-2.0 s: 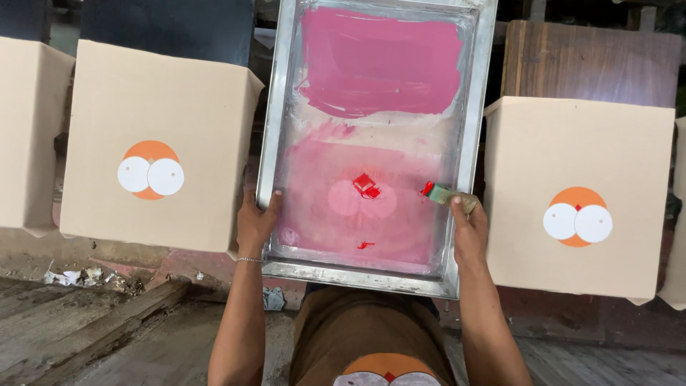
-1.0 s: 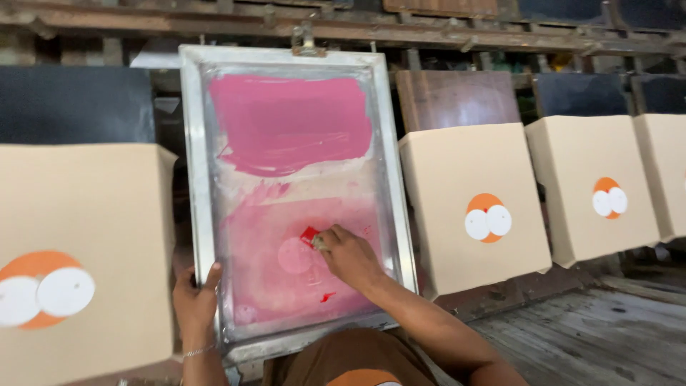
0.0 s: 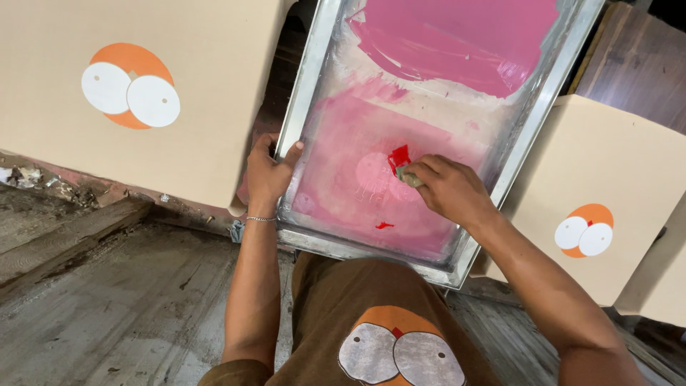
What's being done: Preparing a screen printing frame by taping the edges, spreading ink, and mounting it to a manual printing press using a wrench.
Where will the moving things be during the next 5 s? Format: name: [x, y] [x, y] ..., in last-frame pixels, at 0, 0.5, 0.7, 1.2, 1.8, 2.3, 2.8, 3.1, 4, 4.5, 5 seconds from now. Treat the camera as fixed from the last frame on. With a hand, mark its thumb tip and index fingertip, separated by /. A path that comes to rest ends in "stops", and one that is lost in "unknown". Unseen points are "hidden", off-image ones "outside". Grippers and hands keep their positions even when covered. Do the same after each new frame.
aluminium screen printing frame with pink mesh: [418, 107] [417, 108] [418, 106] [419, 102] [421, 110] [584, 181] [577, 192] [549, 164] [553, 167] [544, 166] [434, 135]
small wooden squeegee with green blade: [409, 176] [409, 179] [400, 163] [436, 178] [490, 200] [623, 299] [621, 312] [605, 271] [621, 281] [614, 274] [511, 221]
left hand: [302, 146]/[288, 144] [301, 146]/[288, 144] [301, 146]/[289, 144] [301, 147]/[286, 145] [290, 152]/[279, 164] [445, 220]/[431, 209] [452, 221]/[435, 209] [423, 213]/[409, 201] [422, 211]/[404, 194] [412, 216]/[395, 199] [313, 191]/[298, 189]
right hand: [416, 178]/[409, 172] [415, 180]/[407, 174] [410, 168]/[402, 160] [433, 185]/[439, 171] [500, 200]/[498, 204] [652, 305]/[635, 315] [620, 334]/[635, 320] [622, 280]/[611, 286] [635, 280]/[666, 257] [625, 279]/[615, 286] [519, 220]/[517, 223]

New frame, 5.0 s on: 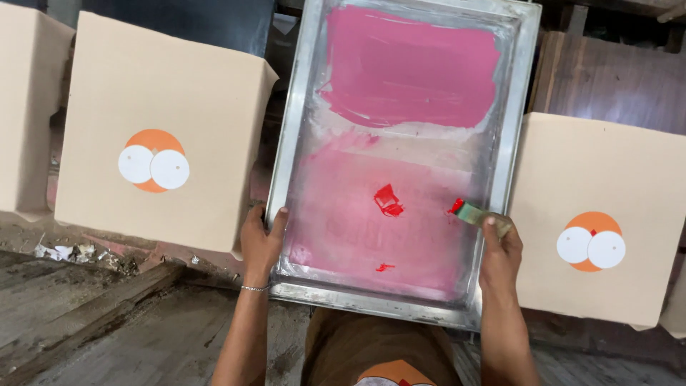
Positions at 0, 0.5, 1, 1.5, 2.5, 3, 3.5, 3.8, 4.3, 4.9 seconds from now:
aluminium screen printing frame with pink mesh: [399, 152] [390, 142] [379, 140] [367, 133] stops
small wooden squeegee with green blade: [480, 218] [463, 210] [468, 204] [450, 198] stops
small silver wrench: hidden hidden hidden hidden hidden outside outside outside [632, 315] [507, 120]
left hand: [285, 207]/[277, 210] [283, 187]/[273, 194] [279, 193]/[266, 191] [474, 240]/[484, 253] outside unknown
right hand: [487, 215]/[487, 218] [470, 209]/[480, 203] [474, 209]/[494, 200] outside outside outside outside outside [628, 324]/[628, 324] [499, 127]/[493, 118]

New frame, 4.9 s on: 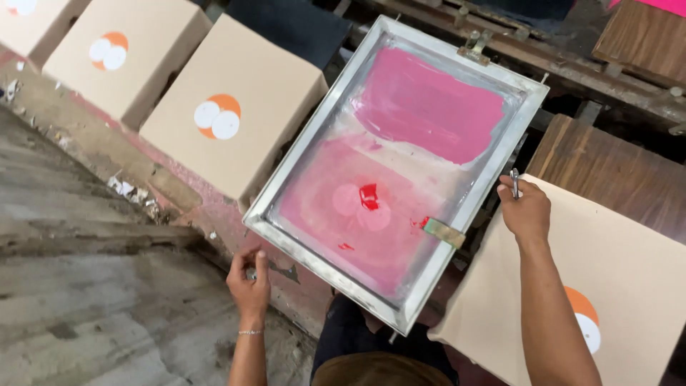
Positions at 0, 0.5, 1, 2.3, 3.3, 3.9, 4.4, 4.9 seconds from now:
aluminium screen printing frame with pink mesh: [394, 161] [394, 167] [392, 160] [392, 164] [388, 169] [387, 172] [384, 170] [375, 163]
small silver wrench: [516, 183] [506, 186] [506, 181] [491, 81] [493, 66] [498, 41] [466, 59] [458, 54]
left hand: [262, 250]/[261, 244] [312, 135]/[305, 142] [315, 125]/[299, 134] [311, 130]/[303, 132] [309, 134]/[309, 141] [306, 136]/[307, 142] [305, 137]/[306, 142] [352, 128]/[354, 130]
right hand: [506, 187]/[504, 179] [490, 174]/[498, 191] [487, 170]/[489, 185] [494, 86]/[498, 73] [496, 67]/[493, 64] [510, 46]/[495, 42] [470, 69]/[466, 59] [472, 46]/[462, 47]

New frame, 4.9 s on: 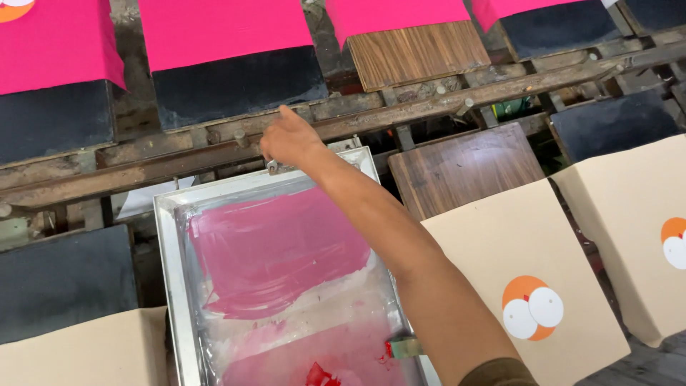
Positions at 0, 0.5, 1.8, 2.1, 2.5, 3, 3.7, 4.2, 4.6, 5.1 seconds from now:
aluminium screen printing frame with pink mesh: [295, 322] [314, 316] [311, 325] [310, 320] [310, 319] [311, 321] [316, 319] stops
small silver wrench: [272, 165] [327, 163] [302, 162] [305, 159] [303, 157] [308, 155] [291, 171] [284, 175] [314, 150] [317, 158]
left hand: [241, 320]/[240, 307] outside/[202, 373] outside/[196, 376] outside/[200, 375] outside/[200, 376] outside/[202, 374] outside/[211, 374] outside/[206, 370] outside/[210, 374] outside/[210, 375]
right hand: [277, 150]/[269, 156] [334, 165]/[318, 160] [330, 158]/[327, 171] [330, 160]/[325, 165] [327, 162]/[320, 149] [325, 154]/[322, 159] [301, 175]/[294, 184] [289, 178]/[283, 186] [319, 142]/[317, 146] [320, 157]/[321, 157]

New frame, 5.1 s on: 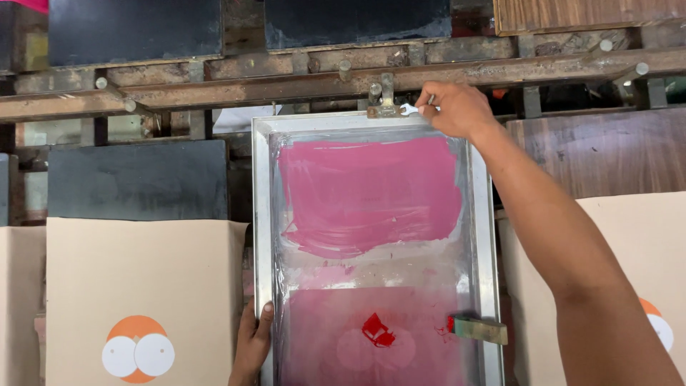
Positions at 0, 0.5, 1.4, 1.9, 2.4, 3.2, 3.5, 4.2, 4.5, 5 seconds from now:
small silver wrench: [418, 109] [406, 125] [416, 105] [415, 111] [404, 115] [383, 113] [370, 125] [497, 77] [504, 77] hidden
left hand: [268, 305]/[271, 293] [268, 305]/[270, 294] [269, 308]/[272, 297] [267, 305]/[268, 295] [269, 301]/[274, 289] [270, 302]/[276, 291] [267, 303]/[269, 289] [265, 302]/[267, 289] [269, 299]/[270, 284] [263, 298]/[256, 294]
right hand: [421, 109]/[422, 110] [408, 133]/[408, 124] [420, 98]/[411, 102] [431, 117]/[422, 119] [414, 123]/[412, 119] [391, 122]/[383, 120] [365, 138]/[371, 124] [508, 88]/[501, 75] [505, 111]/[498, 94] outside/[539, 361]

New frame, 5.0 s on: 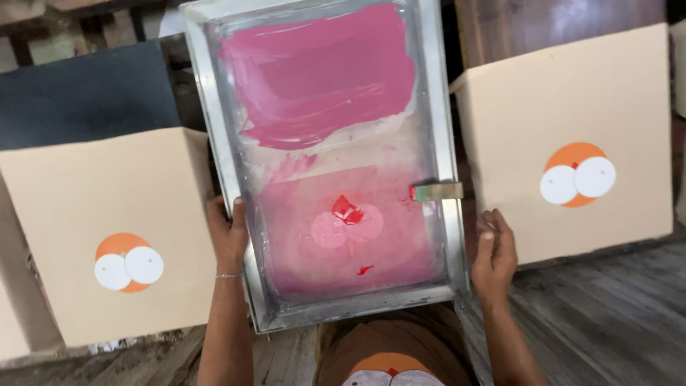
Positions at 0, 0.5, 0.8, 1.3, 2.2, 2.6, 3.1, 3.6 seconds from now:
aluminium screen printing frame with pink mesh: [332, 161] [390, 159] [390, 159] hidden hidden hidden hidden hidden
left hand: [237, 200]/[231, 199] [371, 221]/[342, 207] outside outside outside outside outside unknown
right hand: [492, 230]/[497, 210] [586, 289]/[564, 274] [685, 303]/[664, 316] outside outside outside outside outside

